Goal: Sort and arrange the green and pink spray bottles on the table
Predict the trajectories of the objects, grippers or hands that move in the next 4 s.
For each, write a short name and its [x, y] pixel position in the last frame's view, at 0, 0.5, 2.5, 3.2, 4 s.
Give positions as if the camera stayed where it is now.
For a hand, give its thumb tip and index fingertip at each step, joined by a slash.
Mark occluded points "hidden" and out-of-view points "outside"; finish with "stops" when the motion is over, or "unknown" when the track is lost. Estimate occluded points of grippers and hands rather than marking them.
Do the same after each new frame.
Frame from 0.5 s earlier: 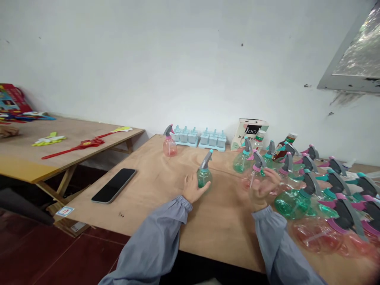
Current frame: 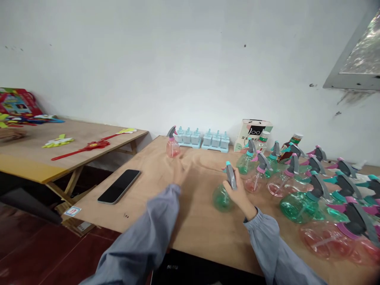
green spray bottle: [224, 193] [226, 192] [229, 200] [238, 213] [268, 204]
pink spray bottle: [173, 146] hidden [193, 180] stops
right hand: [222, 180]/[224, 169] [225, 181]/[224, 170] [240, 178]/[240, 176] [256, 194]/[256, 184] [269, 182]/[278, 177]

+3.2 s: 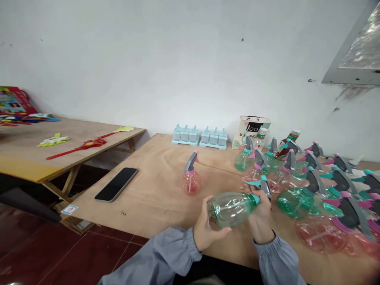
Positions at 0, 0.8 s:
green spray bottle: [234, 208] [265, 199]
left hand: [231, 228]/[219, 196] [194, 178]/[187, 160]
right hand: [252, 189]/[252, 179] [266, 177]/[275, 172]

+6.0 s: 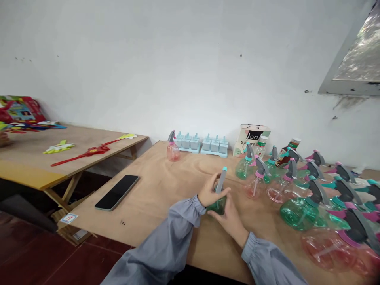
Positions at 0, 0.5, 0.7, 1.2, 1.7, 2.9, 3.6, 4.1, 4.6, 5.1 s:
pink spray bottle: [255, 183] [255, 183] [255, 183] [255, 183] [260, 185] [248, 189] [234, 196] [206, 201] [204, 203] [203, 203]
green spray bottle: [217, 199] [207, 199] [209, 204] [206, 201] [206, 201] hidden [166, 160] stops
green spray bottle: [245, 165] [245, 165] [245, 165] [245, 165] [245, 165] [245, 165] [245, 165] [245, 165] [240, 175] [241, 196]
left hand: [229, 192]/[225, 173] [202, 176]/[202, 176] [206, 179]/[207, 177] [206, 172]/[204, 172] [204, 171]/[203, 175] unknown
right hand: [208, 211]/[220, 190] [265, 196]/[273, 187] [259, 193]/[270, 186] [251, 190]/[265, 182] [249, 189]/[265, 183] [237, 195]/[252, 185] [224, 202]/[235, 189] [227, 188]/[238, 178] [232, 175]/[248, 171] [234, 201]/[248, 191]

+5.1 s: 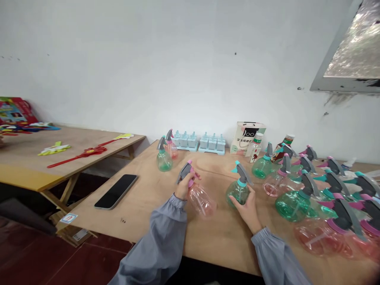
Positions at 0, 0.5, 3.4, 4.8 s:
pink spray bottle: [199, 196] [195, 203] [154, 168] [154, 168]
green spray bottle: [238, 191] [238, 191] [194, 211] [164, 191]
pink spray bottle: [321, 234] [321, 234] hidden [237, 187]
left hand: [197, 171]/[195, 173] [201, 174]/[201, 177] [196, 176]/[196, 182] [169, 166]/[170, 166]

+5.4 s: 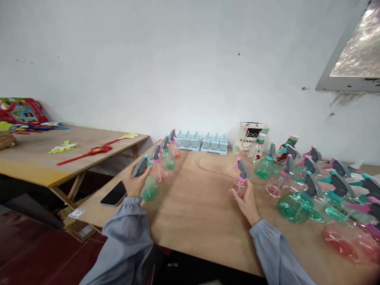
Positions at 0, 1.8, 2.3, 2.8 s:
pink spray bottle: [239, 186] [203, 193] [196, 191] [192, 189]
green spray bottle: [297, 203] [258, 198] [248, 193] [247, 194]
left hand: [151, 165]/[142, 161] [198, 170]/[198, 173] [195, 168]/[195, 170] [201, 170]/[197, 163]
right hand: [233, 190]/[244, 177] [260, 191]/[270, 190] [245, 190]/[256, 185] [245, 192]/[256, 186]

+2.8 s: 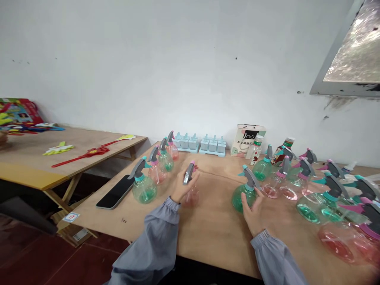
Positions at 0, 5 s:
pink spray bottle: [191, 191] [188, 145]
green spray bottle: [245, 196] [184, 160]
left hand: [199, 172]/[196, 165] [186, 157]/[179, 153]

